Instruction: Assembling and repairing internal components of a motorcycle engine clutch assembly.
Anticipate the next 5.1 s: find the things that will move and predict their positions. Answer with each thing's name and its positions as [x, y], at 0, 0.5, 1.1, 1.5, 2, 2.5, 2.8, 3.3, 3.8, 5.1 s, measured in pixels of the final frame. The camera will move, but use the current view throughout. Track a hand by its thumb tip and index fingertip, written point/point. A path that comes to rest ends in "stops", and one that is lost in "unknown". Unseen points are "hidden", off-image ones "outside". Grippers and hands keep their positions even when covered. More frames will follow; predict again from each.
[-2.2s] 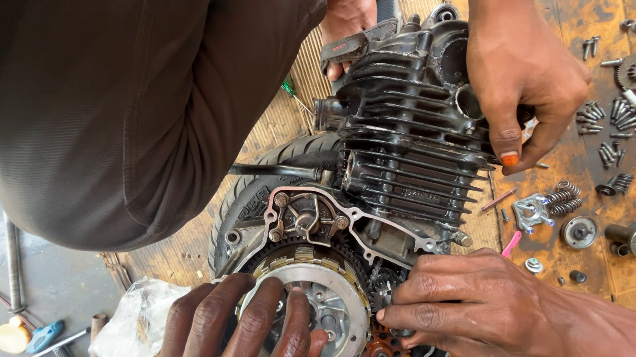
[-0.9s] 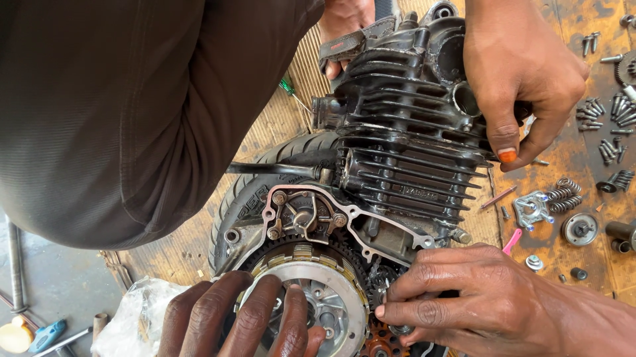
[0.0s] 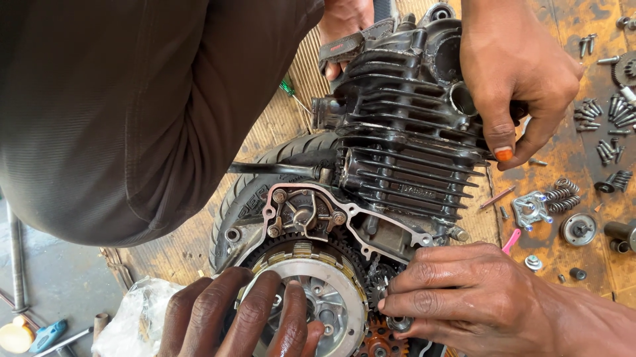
small steel pinion gear: [384, 289] [382, 289] [383, 289] [383, 288] [382, 291] [381, 290] [380, 290] [386, 295] [384, 326] [362, 279]
round silver clutch assembly: [304, 304] [304, 304] [303, 302] [302, 301] [301, 301] [301, 299] [301, 298] [301, 304] [296, 338] [288, 289]
left hand: [314, 323]/[290, 290] [313, 319]/[290, 290] [312, 319]/[289, 289] [312, 319]/[290, 289] [308, 314]/[288, 286] [308, 310]/[286, 284] [311, 310]/[288, 282] [311, 313]/[288, 279] [300, 332]/[283, 293] [283, 278]/[271, 239]
right hand: [411, 339]/[391, 307] [410, 344]/[386, 306] [404, 345]/[393, 306] [407, 346]/[390, 305] [408, 348]/[401, 302] [408, 349]/[396, 294] [402, 349]/[391, 298] [404, 356]/[391, 294] outside/[375, 326] [365, 309]/[380, 276]

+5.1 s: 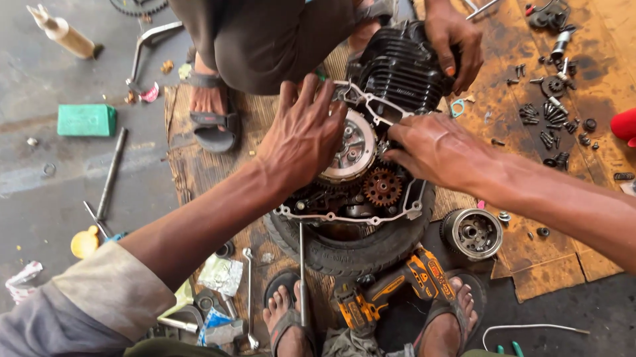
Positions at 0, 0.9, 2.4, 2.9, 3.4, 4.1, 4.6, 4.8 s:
right hand: [389, 159]/[397, 143] [403, 154]/[383, 142] [402, 152]/[391, 135] [397, 156]/[394, 132] [393, 155]/[399, 135] [384, 157]/[409, 136] [397, 157]/[393, 129] [389, 157]/[394, 133]

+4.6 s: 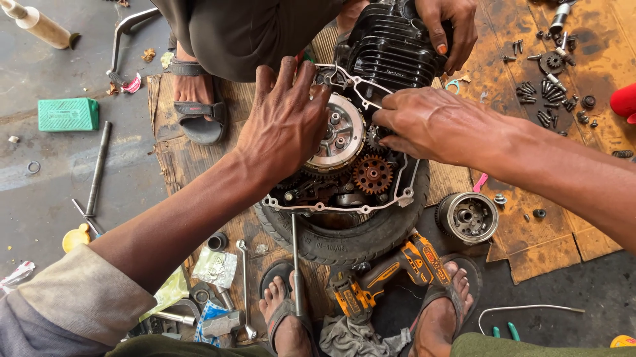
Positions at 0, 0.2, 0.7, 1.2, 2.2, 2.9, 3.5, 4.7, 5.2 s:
round silver clutch assembly: [328, 133] [327, 134] [328, 133] [327, 134] [327, 133] [327, 133] [329, 132] [332, 125] [290, 120]
left hand: [326, 116]/[318, 91] [325, 117]/[317, 94] [327, 114]/[317, 91] [326, 115]/[316, 93] [325, 116]/[315, 91] [327, 116]/[318, 89] [325, 114]/[317, 87] [313, 102]/[301, 80] [295, 144]/[284, 105]
right hand: [385, 148]/[381, 119] [377, 148]/[382, 123] [388, 143]/[373, 126] [379, 150]/[383, 122] [385, 145]/[374, 125] [385, 148]/[389, 123] [388, 146]/[380, 124] [411, 134]/[408, 116] [434, 124]/[433, 119]

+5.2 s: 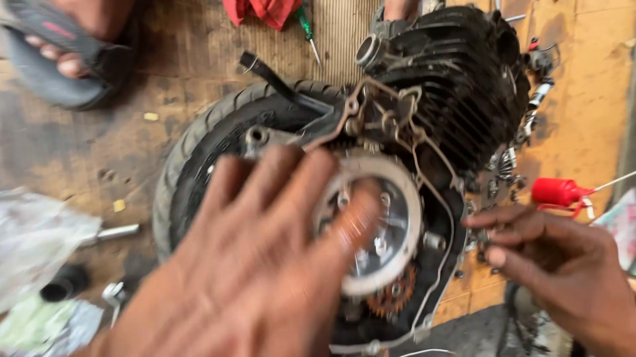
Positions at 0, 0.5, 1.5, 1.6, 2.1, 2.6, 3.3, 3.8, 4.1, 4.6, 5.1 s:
small steel pinion gear: hidden hidden hidden [425, 263] [440, 273] [436, 269] [439, 268] [425, 260] [433, 256] [423, 250] [421, 251]
round silver clutch assembly: [360, 224] [358, 224] [378, 234] [372, 238] [380, 238] stops
left hand: [358, 282]/[356, 185] [367, 243]/[379, 207] [401, 273]/[408, 247] [416, 291]/[417, 276] [429, 307]/[443, 271] [446, 295]/[446, 261] [455, 302]/[452, 268] [436, 293]/[461, 272] [460, 286]/[481, 265] [447, 276]/[476, 262] [456, 278]/[472, 266]
right hand: [496, 256]/[495, 246] [474, 279]/[473, 258] [440, 284]/[453, 253] [440, 283]/[457, 253] [446, 298]/[467, 263] [444, 297]/[460, 262] [460, 290]/[466, 254] [412, 345]/[408, 320] [413, 318]/[414, 304] [414, 311]/[416, 300] [416, 307]/[416, 296]

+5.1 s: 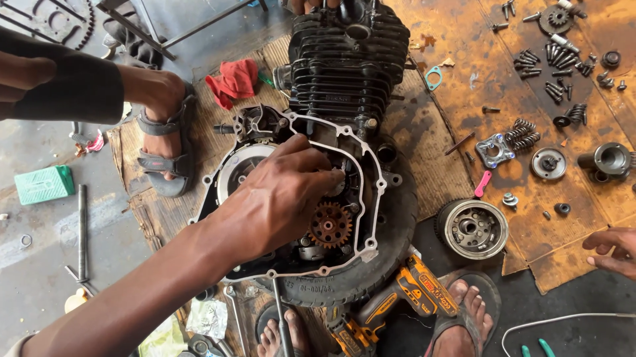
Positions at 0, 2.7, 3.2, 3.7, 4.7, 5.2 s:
small steel pinion gear: [334, 183] hidden [320, 211] stops
flanged metal sleeve: [605, 160] [605, 160] outside outside [626, 239] [614, 241]
right hand: [589, 259]/[587, 245] [583, 214]/[612, 166] outside outside [612, 247]/[632, 237] [594, 256]/[612, 241]

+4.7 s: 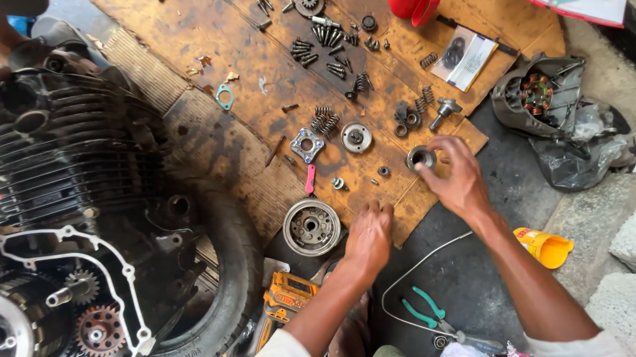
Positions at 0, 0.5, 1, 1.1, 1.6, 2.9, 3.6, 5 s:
grey rag: hidden hidden hidden outside outside [302, 331] hidden hidden
left hand: [382, 229]/[384, 212] [395, 222]/[397, 214] outside outside [274, 356]/outside [284, 355]/[255, 326] [320, 316]/[317, 315] [252, 298]/[247, 294]
right hand: [417, 170]/[429, 154] [416, 181]/[425, 161] [361, 218]/[354, 197] [346, 237]/[338, 213] [306, 348]/[296, 332] [304, 306]/[297, 301] outside unknown

